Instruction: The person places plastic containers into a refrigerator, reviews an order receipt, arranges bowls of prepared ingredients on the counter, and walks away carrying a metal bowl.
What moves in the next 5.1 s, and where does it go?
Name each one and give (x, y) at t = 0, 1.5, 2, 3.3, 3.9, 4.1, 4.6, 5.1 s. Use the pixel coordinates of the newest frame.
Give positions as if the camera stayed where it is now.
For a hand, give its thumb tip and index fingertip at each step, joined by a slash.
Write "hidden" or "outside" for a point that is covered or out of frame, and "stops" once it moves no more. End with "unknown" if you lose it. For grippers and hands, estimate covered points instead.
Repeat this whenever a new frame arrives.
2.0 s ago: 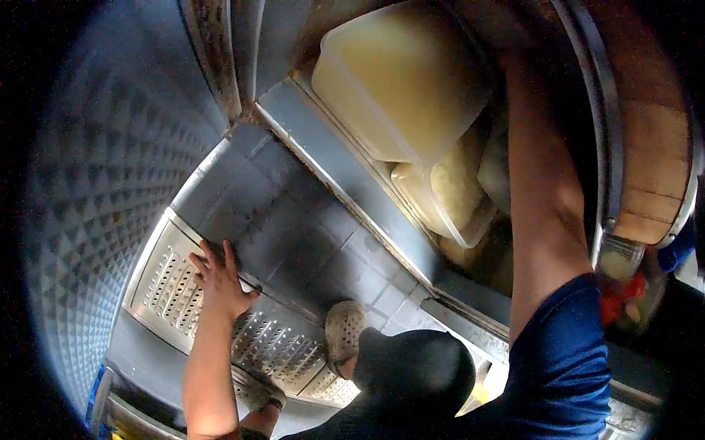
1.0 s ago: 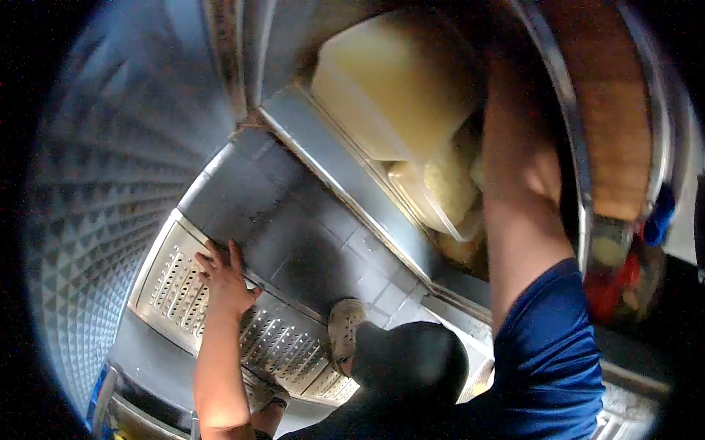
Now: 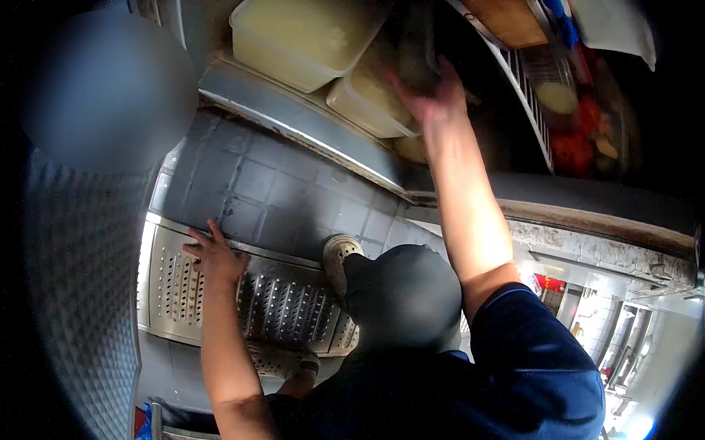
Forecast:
left hand: (244, 258)/(207, 220) (244, 257)/(207, 219) (230, 305)/(217, 266) (251, 394)/(207, 341) (251, 397)/(202, 344) (249, 394)/(199, 339) (245, 388)/(201, 335) (247, 394)/(208, 343)
right hand: (440, 57)/(418, 52) (377, 3)/outside (339, 362)/(288, 330) (297, 320)/(255, 281) (298, 318)/(270, 282) (298, 314)/(268, 275) (300, 314)/(270, 271) (300, 312)/(260, 270)

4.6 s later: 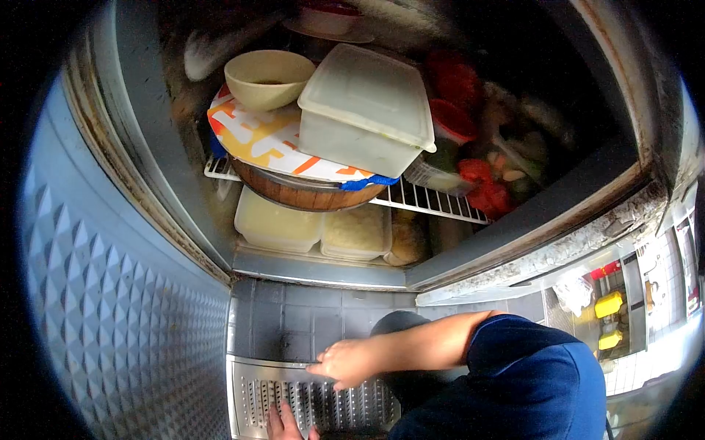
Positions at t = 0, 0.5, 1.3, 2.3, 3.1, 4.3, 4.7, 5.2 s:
steel refrigerator door: (127, 308) (127, 308) (127, 308) (102, 406) hidden (297, 229) (297, 229) hidden
left hand: (310, 433)/(279, 404) (311, 435)/(284, 407) outside/(332, 424) unknown
right hand: (341, 389)/(317, 369) (341, 388)/(311, 370) (365, 406)/(341, 397) unknown

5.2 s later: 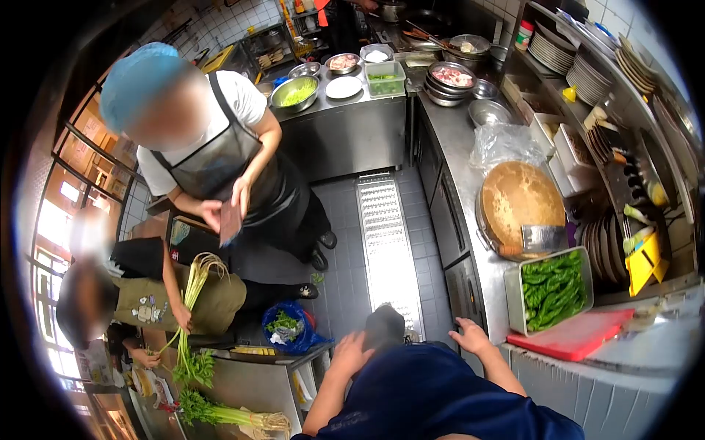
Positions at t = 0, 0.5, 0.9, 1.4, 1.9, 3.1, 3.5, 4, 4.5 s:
white plastic tub: hidden hidden hidden hidden hidden (119, 237) (112, 240) (111, 222) (108, 200)
white plastic tub: hidden hidden hidden hidden hidden (117, 237) (113, 242) (116, 227) (115, 205)
left hand: (372, 351)/(362, 332) (370, 219)/(369, 219) (340, 194)/(340, 202) (342, 180)/(349, 193) (277, 190)/(281, 202) (152, 224)/(153, 227) (128, 249)/(127, 250) (125, 234)/(127, 235) (122, 211)/(123, 211)
right hand: (450, 333)/(458, 318) (425, 233)/(432, 221) (397, 179)/(397, 173) (381, 141)/(385, 144) (297, 140)/(298, 138) (179, 162)/(178, 161) (169, 171)/(170, 168) (155, 182)/(155, 179) (127, 194)/(130, 189)

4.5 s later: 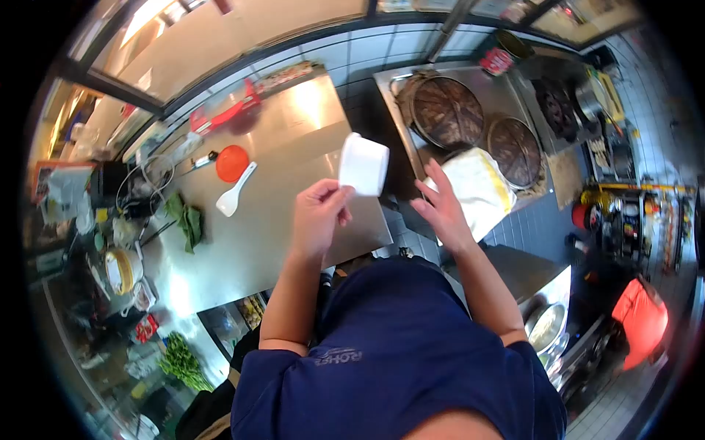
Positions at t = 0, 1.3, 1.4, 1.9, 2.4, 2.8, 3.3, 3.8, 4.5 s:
white plastic tub: (368, 166) (439, 226) (449, 226) (483, 256) (522, 307) (546, 352) (525, 385) (520, 383) (526, 397)
white plastic tub: (359, 164) (373, 185) (337, 174) (280, 177) stops
left hand: (349, 189)/(351, 190) (348, 196)/(350, 197) (322, 188)/(323, 188) (321, 193)/(315, 182) (503, 279)/(497, 283) (537, 331)/(532, 331) (543, 328)/(540, 324) (549, 325)/(546, 322) (532, 332)/(532, 328)
right hand: (416, 203)/(431, 165) (442, 231)/(445, 192) (464, 231)/(458, 194) (500, 259)/(486, 238) (520, 302)/(513, 287) (531, 355)/(536, 344) (514, 391)/(513, 386) (510, 389)/(507, 385) (516, 404)/(515, 400)

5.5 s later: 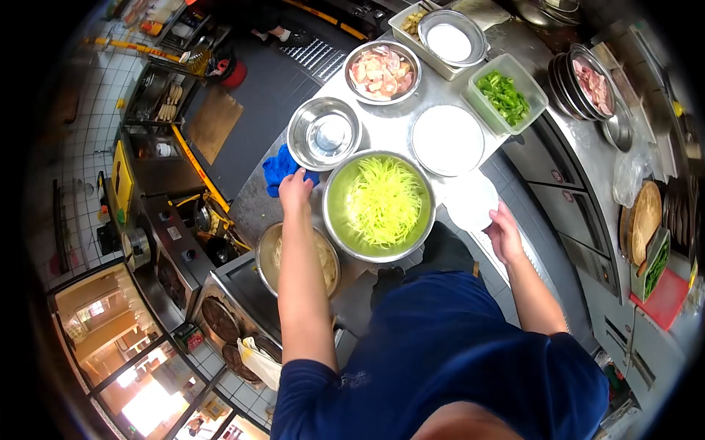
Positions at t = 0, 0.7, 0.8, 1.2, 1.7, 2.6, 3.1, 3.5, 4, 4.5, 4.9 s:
white plastic tub: (470, 201) (355, 124) (324, 128) (292, 167) (313, 169) stops
empty metal bowl: (324, 133) (222, 213) (230, 265) (271, 339) (271, 292) (624, 177) (619, 125) stops
clear plastic bag: (629, 176) (629, 176) (629, 176) (629, 176) (629, 176) (629, 176) (629, 176) (629, 176) (641, 167) (634, 171) (634, 171)
left hand: (300, 170)/(301, 172) (234, 257)/(236, 256) (248, 304)/(251, 305) (298, 367)/(296, 365) (288, 332)/(290, 335) (517, 240)/(516, 239) (542, 217)/(538, 219) (545, 202)/(543, 206) (549, 201)/(544, 205) (553, 205)/(544, 204) (471, 261)/(454, 260)
right hand: (493, 212)/(484, 197) (374, 117)/(372, 109) (339, 115)/(342, 108) (300, 151)/(299, 148) (301, 165)/(305, 138) (621, 218)/(620, 221) (625, 147)/(626, 153) (626, 157)/(626, 161) (646, 182)/(656, 176) (604, 177)/(602, 160) (556, 193)/(547, 183)

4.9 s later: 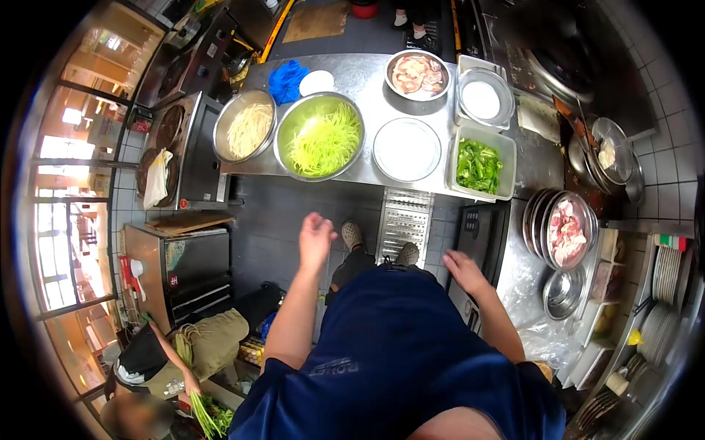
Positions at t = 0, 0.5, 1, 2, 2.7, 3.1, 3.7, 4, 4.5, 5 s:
white plastic tub: (316, 85) (316, 85) (316, 85) (316, 85) (316, 85) (316, 85) (316, 85) (316, 86) (311, 127) (317, 140)
metal bowl of shredded green vegetables: (319, 136) (321, 135) (329, 138) (389, 143) (397, 139) stops
stack of white plates: (407, 150) (407, 150) (410, 148) (464, 193) (550, 323) (407, 205) (316, 146) (318, 139) stops
left hand: (329, 221)/(320, 212) (295, 168)/(289, 160) (296, 172)/(290, 163) (351, 161)/(346, 144) (365, 157)/(363, 147) (316, 157)/(310, 149) (285, 138)/(282, 128) (306, 104)/(309, 93) (299, 144)/(300, 136) (306, 234)/(291, 217)
right hand: (445, 259)/(449, 251) (416, 181)/(414, 183) (415, 174)/(418, 175) (476, 233)/(477, 225) (524, 359)/(527, 357) (436, 237)/(434, 230) (324, 168)/(329, 168) (353, 208)/(354, 214) (403, 298)/(390, 303) (408, 259)/(399, 267)

